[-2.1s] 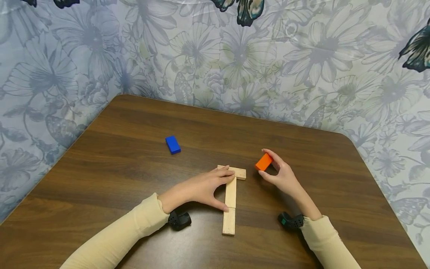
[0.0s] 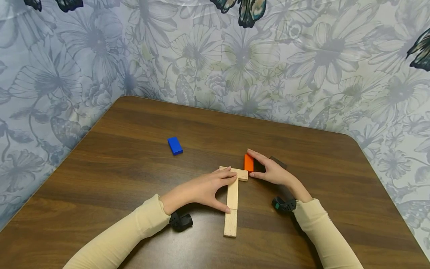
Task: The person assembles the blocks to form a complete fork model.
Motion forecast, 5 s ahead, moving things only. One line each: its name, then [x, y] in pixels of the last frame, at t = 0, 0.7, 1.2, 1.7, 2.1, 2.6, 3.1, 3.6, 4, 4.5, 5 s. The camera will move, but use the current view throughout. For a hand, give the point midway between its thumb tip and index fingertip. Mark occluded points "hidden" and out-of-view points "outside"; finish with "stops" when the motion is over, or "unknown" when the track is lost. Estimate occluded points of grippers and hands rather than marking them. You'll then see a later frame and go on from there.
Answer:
dark brown block: [277, 163] [277, 163] [277, 163] [277, 163] [278, 167] [277, 161] [262, 155] [238, 157] [236, 158] stops
right hand: [243, 162] [274, 154] [277, 163] [272, 166] [272, 166] [272, 161] [257, 156] [233, 157] [230, 158] stops

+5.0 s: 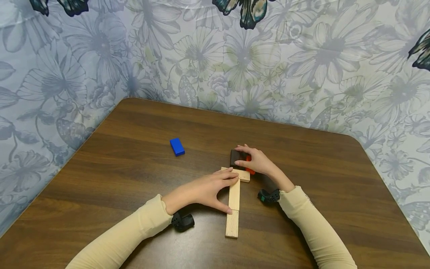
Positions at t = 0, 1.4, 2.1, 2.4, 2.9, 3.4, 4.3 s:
left hand: [230, 194] [230, 194] [228, 191] [229, 192] [229, 191] [225, 191] [171, 147]
right hand: [230, 155] [232, 154] [240, 164] [235, 180] [231, 183] [229, 187] unknown

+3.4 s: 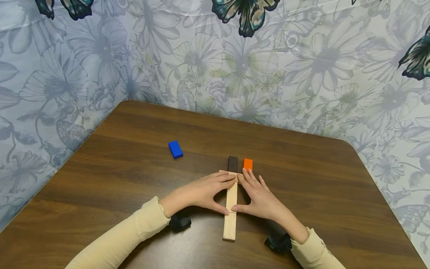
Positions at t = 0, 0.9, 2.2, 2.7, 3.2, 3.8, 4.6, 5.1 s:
blue block: [175, 149] [176, 153] [184, 156] [204, 156] [220, 159] [220, 160] stops
left hand: [226, 194] [170, 151] [178, 152] [198, 152] [215, 157] [214, 158] unknown

